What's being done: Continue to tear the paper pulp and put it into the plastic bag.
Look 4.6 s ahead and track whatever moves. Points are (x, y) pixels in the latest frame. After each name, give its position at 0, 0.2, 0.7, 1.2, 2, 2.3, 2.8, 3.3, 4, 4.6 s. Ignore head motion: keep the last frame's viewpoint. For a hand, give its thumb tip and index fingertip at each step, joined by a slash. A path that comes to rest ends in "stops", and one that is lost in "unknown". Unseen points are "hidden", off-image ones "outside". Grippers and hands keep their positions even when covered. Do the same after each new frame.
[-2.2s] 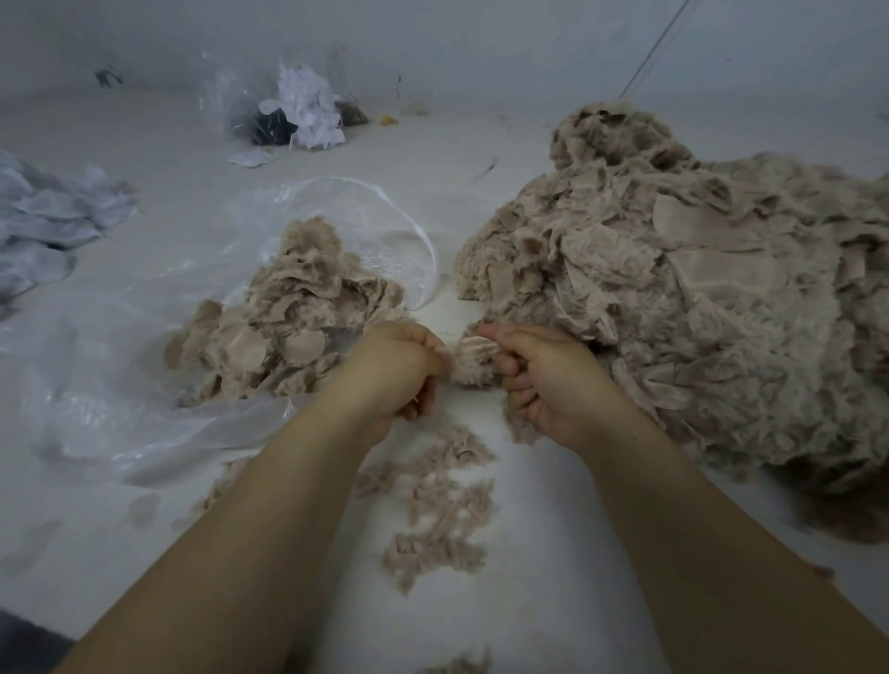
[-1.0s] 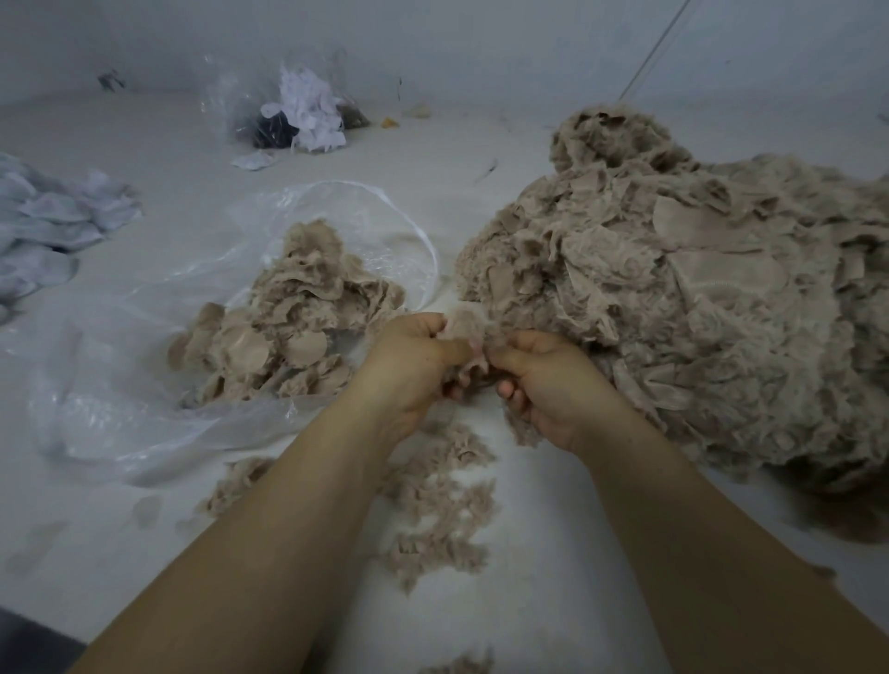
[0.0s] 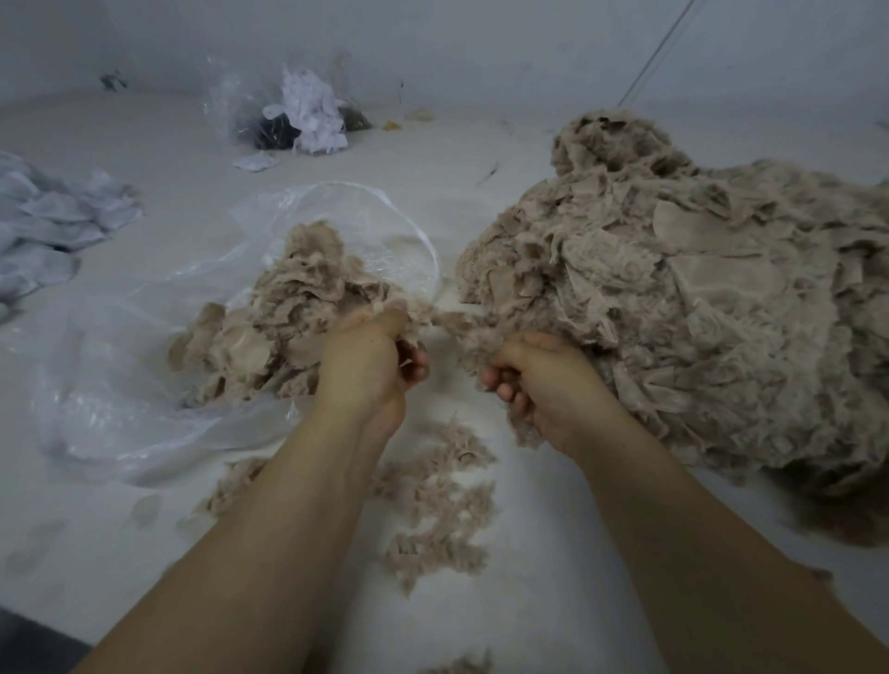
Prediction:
ragged beige pulp piece: (413, 317) (461, 338) (458, 333) (472, 365) (473, 369) (478, 379) (474, 389) (472, 375) (491, 368) (483, 365)
left hand: (404, 317)/(408, 309) (451, 336)/(449, 345) (448, 336)/(463, 314) (445, 379)/(483, 352) (454, 360)/(450, 372) (450, 379)/(438, 396) (455, 418)/(434, 430) (490, 372)/(460, 416) (456, 336)/(465, 351) (446, 321)/(446, 360)
right hand: (493, 360)/(489, 360) (485, 350)/(470, 318) (481, 331)/(462, 355) (479, 333)/(466, 345) (473, 349)/(476, 346) (475, 357)/(475, 350) (469, 363)/(467, 354) (471, 356)/(472, 354) (471, 352)/(460, 355) (472, 351)/(468, 357)

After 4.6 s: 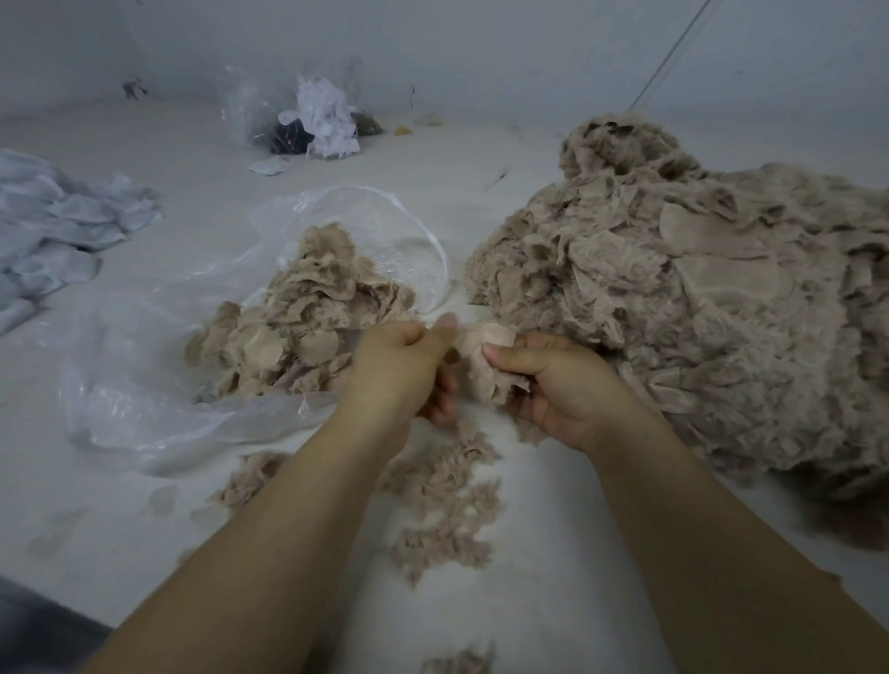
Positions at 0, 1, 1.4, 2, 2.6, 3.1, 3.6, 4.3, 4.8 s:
ragged beige pulp piece: (490, 364) (482, 363) (485, 369) (487, 380) (489, 400) (482, 369) (482, 362) (496, 356) (390, 260)
left hand: (454, 320)/(454, 358) (471, 428)/(462, 414) (470, 449)/(468, 426) (489, 353)/(455, 389) (495, 354)/(488, 361) (512, 373)/(467, 430) (511, 373)/(472, 431) (482, 399)/(472, 417) (408, 305)/(418, 298)
right hand: (479, 350)/(476, 356) (488, 359)/(492, 359) (477, 355)/(474, 359) (470, 368)/(488, 375) (469, 384)/(477, 380) (471, 361)/(486, 370) (479, 356)/(481, 366) (492, 359)/(490, 362) (493, 332)/(485, 355)

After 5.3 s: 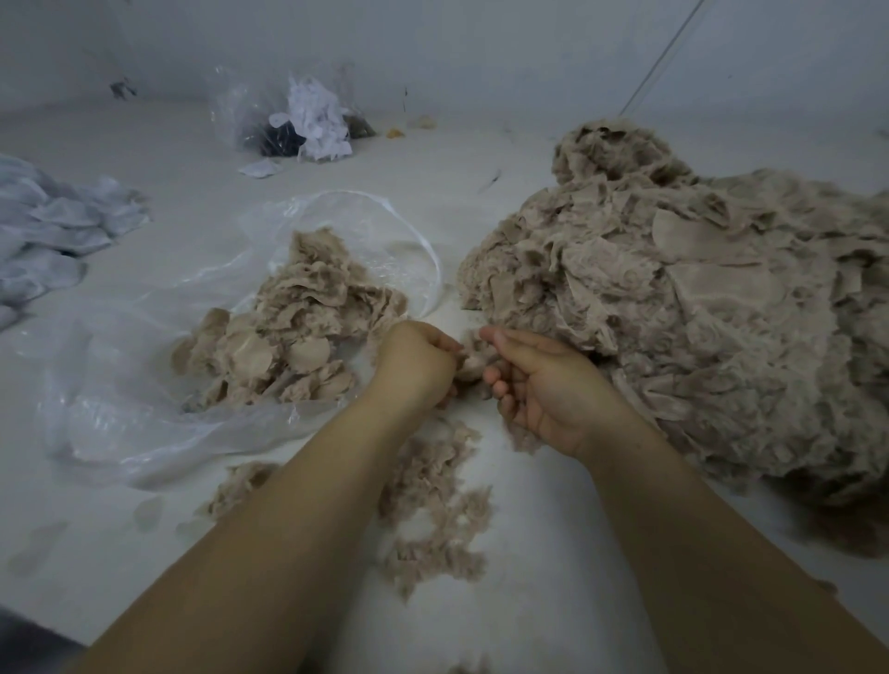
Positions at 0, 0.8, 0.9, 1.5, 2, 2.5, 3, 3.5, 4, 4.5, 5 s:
frayed beige pulp piece: (475, 357) (481, 392) (482, 390) (479, 380) (485, 375) (478, 375) (487, 373) (470, 372) (478, 367) (484, 370) (475, 376)
left hand: (448, 352)/(460, 354) (479, 442)/(488, 453) (471, 414)/(476, 430) (466, 356)/(468, 368) (477, 365)/(471, 382) (431, 366)/(447, 393) (445, 388)/(453, 415) (519, 379)/(496, 435) (489, 391)/(483, 415) (491, 439)/(468, 449) (465, 380)/(455, 405)
right hand: (492, 335)/(476, 330) (500, 354)/(498, 361) (504, 353)/(500, 358) (477, 353)/(466, 334) (470, 358)/(463, 371) (474, 356)/(467, 368) (481, 358)/(475, 366) (468, 359)/(462, 380) (477, 352)/(462, 366) (478, 353)/(473, 363) (479, 350)/(466, 366)

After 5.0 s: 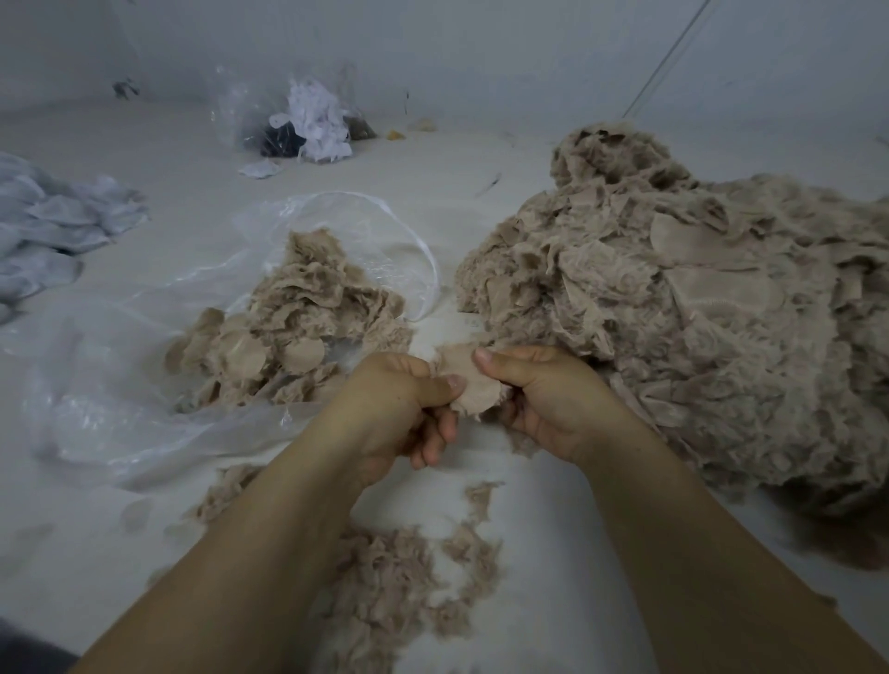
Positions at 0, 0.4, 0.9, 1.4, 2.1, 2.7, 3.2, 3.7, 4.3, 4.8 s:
frayed beige pulp piece: (469, 379) (445, 351) (487, 402) (476, 399) (374, 307) (370, 319) stops
oval beige pulp flake: hidden hidden hidden hidden (471, 363) (476, 370) (463, 360) (477, 378) (473, 382) (466, 376)
left hand: (460, 384)/(449, 409) (438, 358)/(437, 386) (478, 394)/(462, 421) (456, 357)/(450, 395) (417, 331)/(404, 319) (461, 366)/(465, 378) (458, 373)/(459, 387) (464, 368)/(468, 382) (448, 345)/(459, 385) (431, 347)/(439, 379)
right hand: (474, 353)/(462, 369) (467, 353)/(478, 379) (468, 357)/(457, 373) (471, 360)/(460, 375) (494, 333)/(494, 361) (497, 335)/(478, 351) (481, 317)/(477, 367) (469, 358)/(487, 378) (463, 360)/(473, 381) (466, 358)/(474, 382)

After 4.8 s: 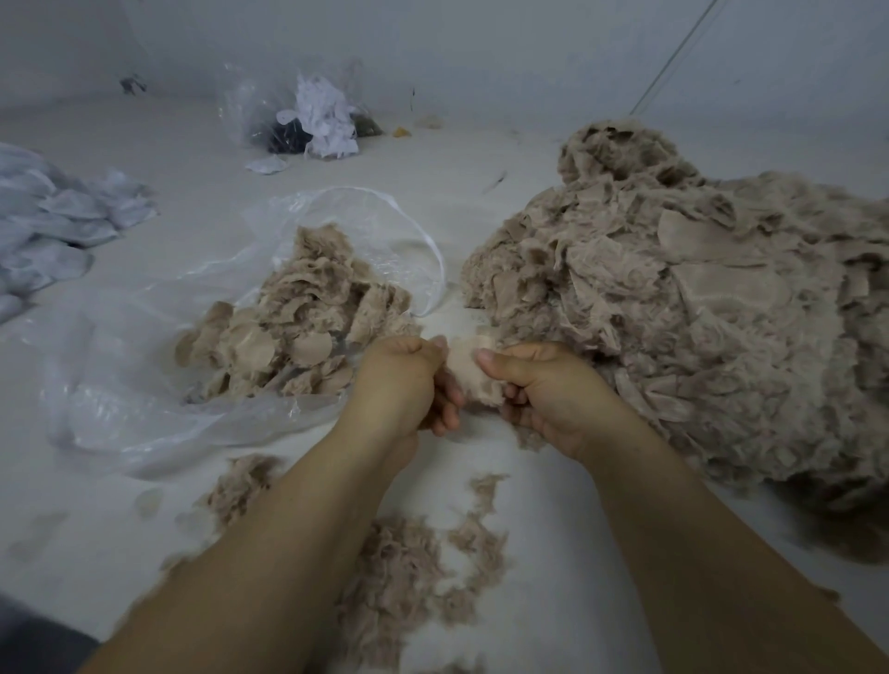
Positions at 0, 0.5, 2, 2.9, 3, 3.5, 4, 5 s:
oval beige pulp flake: (474, 370) (476, 370) (328, 302) stops
thin beige pulp flake: hidden hidden (488, 348) (475, 359) (477, 376) (473, 386) (481, 390) (460, 399)
left hand: (439, 341)/(446, 373) (497, 426)/(479, 432) (476, 308)/(481, 323) (445, 353)/(453, 367) (453, 373)/(459, 387) (454, 371)/(458, 381) (477, 380)/(463, 382) (442, 354)/(449, 367)
right hand: (473, 352)/(482, 375) (475, 344)/(480, 366) (502, 328)/(491, 349) (479, 320)/(489, 358) (471, 331)/(482, 364) (470, 349)/(486, 371) (476, 353)/(488, 362) (461, 377)/(469, 388)

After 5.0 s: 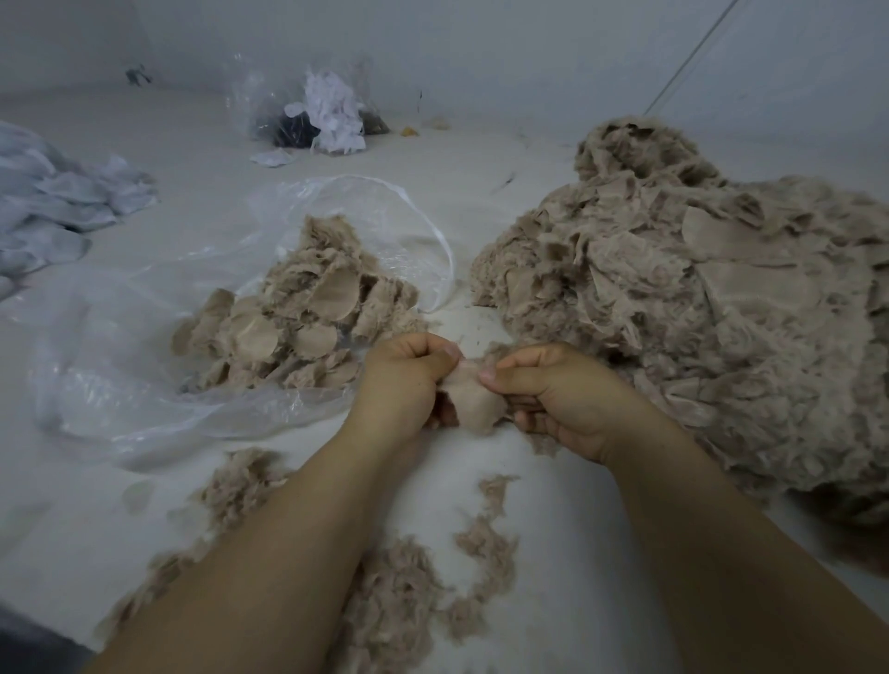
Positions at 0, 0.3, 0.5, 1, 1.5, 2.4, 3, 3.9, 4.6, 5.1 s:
thin beige pulp flake: (472, 395) (484, 378) (481, 380) (270, 260) (248, 288) (248, 288) (248, 288) (248, 288) hidden hidden
left hand: (451, 350)/(459, 363) (505, 370)/(477, 403) (491, 381)/(480, 400) (436, 311)/(416, 298) (459, 351)/(465, 373) (462, 331)/(466, 361) (463, 340)/(471, 364) (489, 387)/(482, 408) (486, 393)/(463, 419) (500, 381)/(500, 375)
right hand: (472, 373)/(480, 385) (490, 346)/(490, 362) (482, 350)/(485, 368) (506, 336)/(495, 359) (511, 340)/(486, 359) (476, 369)/(486, 373) (467, 367)/(479, 383) (486, 351)/(486, 366) (486, 359)/(490, 363) (502, 340)/(506, 360)

